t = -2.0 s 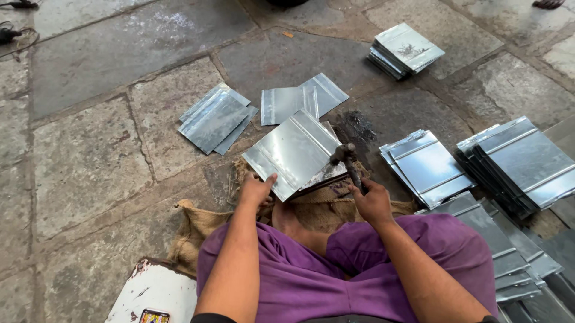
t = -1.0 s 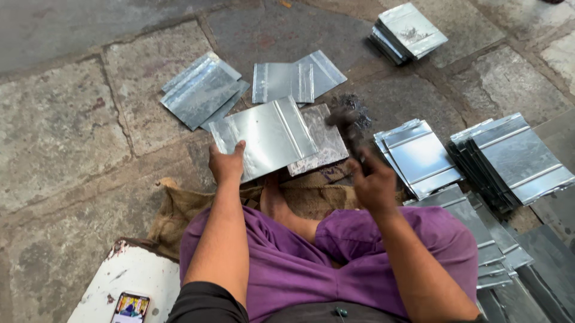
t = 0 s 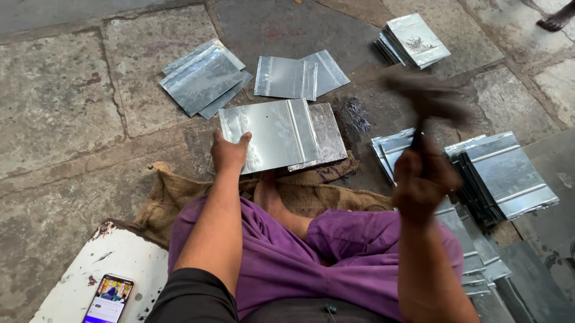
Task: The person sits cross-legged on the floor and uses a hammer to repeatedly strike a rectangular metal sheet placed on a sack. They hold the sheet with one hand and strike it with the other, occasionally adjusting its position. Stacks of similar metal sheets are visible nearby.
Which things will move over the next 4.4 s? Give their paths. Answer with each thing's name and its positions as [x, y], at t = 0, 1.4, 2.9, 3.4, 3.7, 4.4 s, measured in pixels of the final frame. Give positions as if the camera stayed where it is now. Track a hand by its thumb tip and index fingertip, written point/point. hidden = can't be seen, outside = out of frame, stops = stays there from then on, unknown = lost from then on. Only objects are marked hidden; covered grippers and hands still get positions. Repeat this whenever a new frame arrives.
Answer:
shiny ridged metal sheet with a small hole: [268, 135] [272, 139] [276, 141] stops
hammer with a dark handle: [420, 126] [443, 141] [349, 145] [338, 154] [433, 117] [420, 145]
right hand: [406, 151]/[408, 140] [422, 162]/[421, 144] [352, 164]/[353, 157] [344, 164]/[344, 157] [408, 147]/[406, 133] [397, 160]/[405, 145]

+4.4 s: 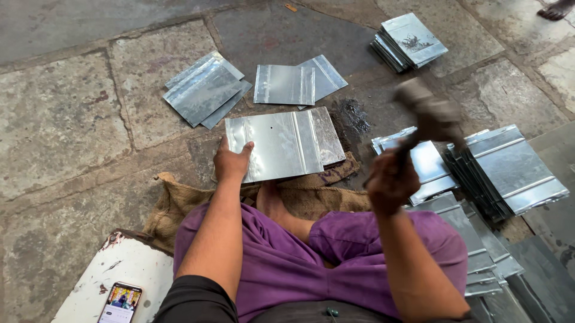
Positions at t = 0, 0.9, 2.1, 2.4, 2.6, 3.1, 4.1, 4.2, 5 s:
hammer with a dark handle: [411, 141] [355, 128] [358, 127] [355, 145] [351, 130] [333, 141] [351, 136] [328, 142] [363, 113]
right hand: [389, 157]/[396, 141] [353, 151]/[359, 140] [355, 155]/[373, 130] [349, 162]/[355, 145] [350, 154]/[358, 135] [338, 163]/[344, 137] [348, 153]/[349, 143] [337, 159]/[338, 145] [364, 144]/[368, 129]

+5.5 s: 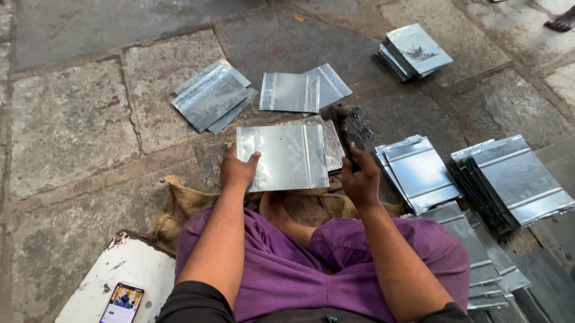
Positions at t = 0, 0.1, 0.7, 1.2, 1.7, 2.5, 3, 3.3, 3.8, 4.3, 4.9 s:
hammer with a dark handle: [343, 135] [337, 144] [520, 118] [372, 86] [325, 128] [393, 72] [342, 123] [425, 121] [435, 78] [366, 105] [345, 124]
left hand: [260, 156]/[242, 149] [259, 156]/[240, 149] [265, 155]/[235, 139] [265, 155]/[237, 139] [263, 158]/[234, 140] [264, 158]/[235, 142] [265, 159]/[238, 143] [267, 159]/[239, 143] [264, 157]/[236, 141] [262, 155]/[242, 146] [259, 155]/[240, 153]
right hand: [347, 159]/[352, 148] [341, 163]/[345, 151] [440, 138]/[442, 123] [373, 122]/[382, 97] [333, 150]/[337, 135] [389, 114]/[400, 90] [345, 147]/[359, 123] [393, 142]/[417, 128] [414, 112]/[437, 88] [368, 138]/[379, 115] [348, 148]/[358, 124]

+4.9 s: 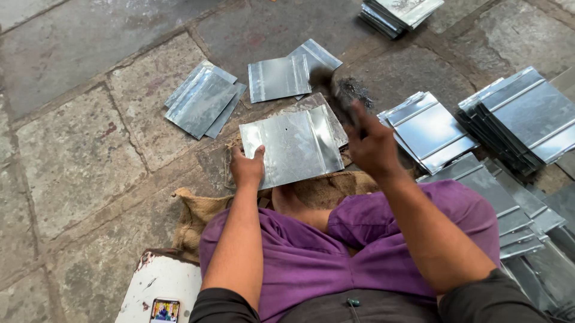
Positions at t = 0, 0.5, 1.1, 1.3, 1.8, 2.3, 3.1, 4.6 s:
hammer with a dark handle: [340, 100] [331, 139] [350, 126] [352, 103] [330, 143] [517, 129] [333, 138] [350, 106]
right hand: [348, 125]/[353, 98] [344, 152]/[346, 131] [350, 149]/[358, 128] [358, 134]/[359, 121] [346, 152]/[345, 134] [408, 133]/[426, 107] [342, 157]/[345, 144] [359, 136]/[358, 129]

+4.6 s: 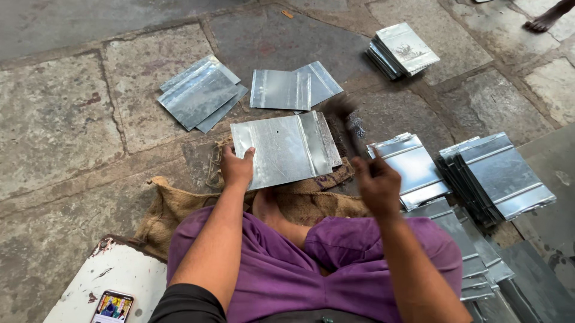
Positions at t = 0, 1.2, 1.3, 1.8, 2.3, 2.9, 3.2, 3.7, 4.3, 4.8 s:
hammer with a dark handle: [352, 133] [328, 161] [345, 140] [346, 164] [513, 202] [521, 177] [336, 167] [367, 172] [400, 189] [356, 178]
right hand: [355, 162]/[354, 156] [338, 178]/[340, 166] [351, 171]/[352, 169] [346, 187]/[343, 181] [444, 188]/[453, 166] [466, 200]/[465, 175] [344, 194]/[346, 186] [364, 193]/[362, 192] [368, 201]/[368, 193] [353, 200]/[350, 197]

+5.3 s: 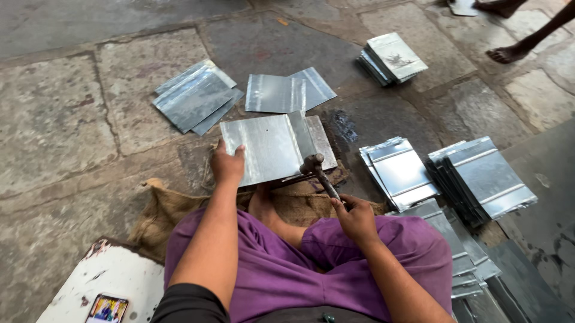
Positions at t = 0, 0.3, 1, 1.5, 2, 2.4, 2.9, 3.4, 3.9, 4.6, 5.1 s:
shiny ridged metal sheet with a small hole: [269, 149] [277, 159] [279, 166] [286, 167] [267, 161] [279, 146] [284, 154] [272, 145] [262, 140] stops
hammer with a dark handle: [323, 180] [389, 131] [342, 128] [339, 145] [344, 158] [347, 159] [348, 156] [340, 162] [468, 176] [321, 174] [417, 185]
left hand: [242, 145]/[221, 137] [259, 152]/[227, 138] [259, 159]/[237, 145] [258, 158]/[237, 146] [229, 144]/[231, 153] [238, 153]/[246, 148] [251, 150]/[234, 158] [246, 148]/[226, 149] [246, 145]/[219, 145] [247, 142]/[216, 138] [250, 142]/[219, 140]
right hand: [334, 199]/[337, 196] [389, 163]/[380, 164] [342, 157]/[341, 154] [337, 166]/[338, 161] [338, 171]/[343, 173] [345, 171]/[345, 172] [347, 174]/[350, 160] [339, 173]/[347, 163] [404, 177]/[417, 162] [330, 179]/[333, 168] [400, 185]/[409, 173]

